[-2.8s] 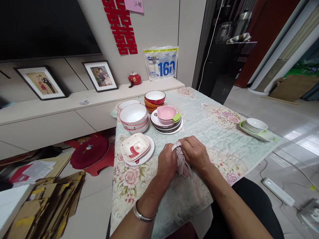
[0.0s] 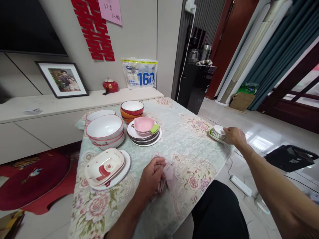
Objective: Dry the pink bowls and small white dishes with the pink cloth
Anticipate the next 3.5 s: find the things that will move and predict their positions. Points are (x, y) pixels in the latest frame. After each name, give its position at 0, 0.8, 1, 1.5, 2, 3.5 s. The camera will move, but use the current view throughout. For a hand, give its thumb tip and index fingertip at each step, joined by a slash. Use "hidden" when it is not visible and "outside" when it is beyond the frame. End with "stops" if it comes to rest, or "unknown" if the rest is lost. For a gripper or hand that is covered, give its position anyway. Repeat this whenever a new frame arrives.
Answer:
pink cloth: (167, 176) (167, 176) (167, 176) (167, 176) (167, 176) (155, 155)
pink bowl with green leaf handle: (144, 123) (144, 123) (144, 123) (144, 124) (145, 122) (151, 161)
left hand: (164, 167)/(166, 161) (163, 168)/(166, 162) (164, 167)/(166, 163) (163, 169)/(166, 163) (164, 168)/(165, 163) (147, 153)/(152, 149)
right hand: (226, 129)/(227, 132) (160, 125)/(161, 129) (153, 127)/(158, 125) (147, 132)/(152, 130) (152, 121)/(152, 124) (156, 158)/(153, 150)

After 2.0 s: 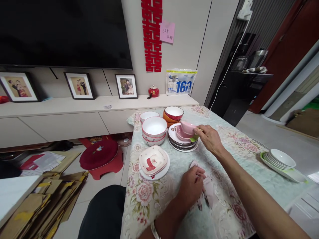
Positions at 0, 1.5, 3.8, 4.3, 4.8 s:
pink cloth: (207, 187) (197, 163) (197, 163) (197, 173) (203, 165)
pink bowl with green leaf handle: (188, 128) (195, 168) hidden (192, 164) (193, 165)
left hand: (203, 179)/(205, 174) (191, 159)/(194, 156) unknown
right hand: (196, 128)/(194, 131) (197, 166)/(193, 157) (193, 179)/(189, 178) (192, 175)/(193, 179) (196, 178)/(192, 182)

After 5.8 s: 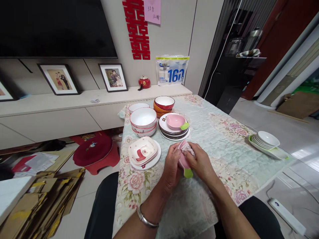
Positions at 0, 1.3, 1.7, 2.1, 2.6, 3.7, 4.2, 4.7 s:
pink cloth: (188, 150) (187, 152) (190, 148) (190, 148) (193, 146) (200, 153) (203, 153) (208, 153)
pink bowl with green leaf handle: (184, 156) (185, 161) (182, 158) (181, 155) (183, 156) (182, 155) (189, 157) (195, 158)
left hand: (181, 149)/(184, 143) (185, 155)/(186, 152) (180, 155)/(179, 148) (180, 158)/(177, 148) (183, 164)/(181, 150) (181, 163)/(179, 151) (191, 160)/(180, 145) (196, 170)/(199, 169)
right hand: (187, 151)/(184, 144) (192, 152)/(186, 142) (188, 149)/(185, 141) (189, 149)/(187, 140) (192, 148)/(189, 141) (197, 145)/(195, 142) (196, 146)/(197, 144) (201, 146)/(203, 144)

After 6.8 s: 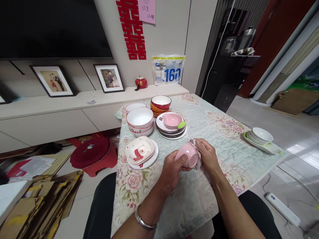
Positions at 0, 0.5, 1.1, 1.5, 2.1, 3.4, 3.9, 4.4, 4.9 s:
pink cloth: (197, 153) (200, 151) (191, 150) (182, 149) (202, 156) (204, 158) (198, 148) (208, 158) (200, 151)
pink bowl with green leaf handle: (187, 155) (191, 152) (188, 157) (190, 156) (193, 155) (195, 152) (193, 158) (196, 153) (192, 157)
left hand: (189, 155)/(190, 155) (192, 157)/(191, 153) (192, 159)/(192, 158) (191, 157)/(191, 155) (196, 161)/(195, 158) (193, 160)/(193, 161) (193, 160)/(195, 160) (198, 164)/(196, 155) (196, 162)/(194, 164)
right hand: (197, 140)/(193, 141) (200, 139)/(195, 140) (191, 146)/(187, 145) (183, 153)/(178, 153) (200, 140)/(197, 140) (202, 139)/(198, 139) (194, 148)/(189, 145) (205, 138)/(200, 140) (195, 145)/(190, 143)

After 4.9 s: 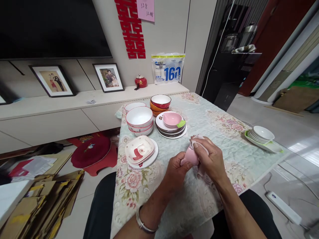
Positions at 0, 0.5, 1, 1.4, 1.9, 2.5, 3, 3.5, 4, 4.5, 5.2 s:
pink cloth: (199, 150) (197, 151) (179, 149) (194, 154) (192, 150) (187, 154) (192, 151) (191, 154) (193, 153) (182, 159) (190, 153)
pink bowl with green leaf handle: (191, 156) (189, 156) (184, 151) (180, 148) (179, 148) (177, 149) (180, 150) (179, 150) (180, 150) (179, 149) (182, 155)
left hand: (195, 162)/(193, 163) (194, 160)/(193, 159) (190, 160)/(187, 150) (181, 150)/(179, 141) (180, 150)/(179, 143) (180, 150)/(179, 144) (181, 150)/(180, 144) (180, 149)/(179, 143) (181, 150)/(182, 145) (184, 153)/(183, 146) (190, 157)/(190, 157)
right hand: (195, 145)/(189, 142) (193, 142)/(190, 134) (180, 153)/(175, 148) (190, 145)/(187, 141) (190, 147)/(188, 147) (186, 150)/(184, 148) (189, 148)/(189, 148) (189, 150)/(187, 151) (190, 150)/(188, 151) (184, 153)/(180, 153) (189, 148)/(187, 147)

